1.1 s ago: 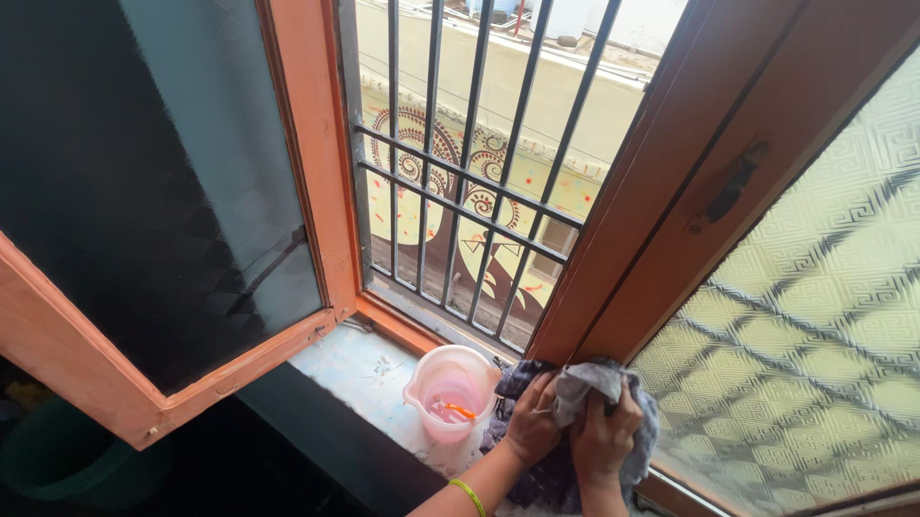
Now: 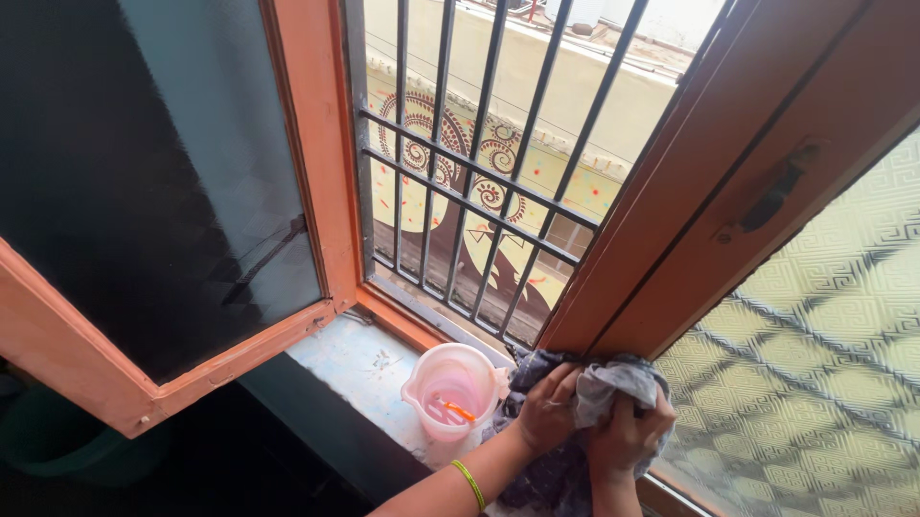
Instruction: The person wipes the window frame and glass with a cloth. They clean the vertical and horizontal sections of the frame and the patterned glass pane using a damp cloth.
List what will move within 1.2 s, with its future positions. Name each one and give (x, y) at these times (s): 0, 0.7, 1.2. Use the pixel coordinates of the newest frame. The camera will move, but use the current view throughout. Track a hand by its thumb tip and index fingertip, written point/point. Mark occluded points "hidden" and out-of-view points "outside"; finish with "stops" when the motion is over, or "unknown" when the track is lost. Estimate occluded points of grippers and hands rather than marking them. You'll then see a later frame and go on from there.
grey and purple cloth: (592, 404) (572, 452) (597, 439)
left hand: (586, 401)/(591, 381) (558, 445)/(572, 425) (580, 440)/(583, 429)
right hand: (602, 390)/(621, 378) (580, 449)/(591, 433) (612, 443)/(634, 423)

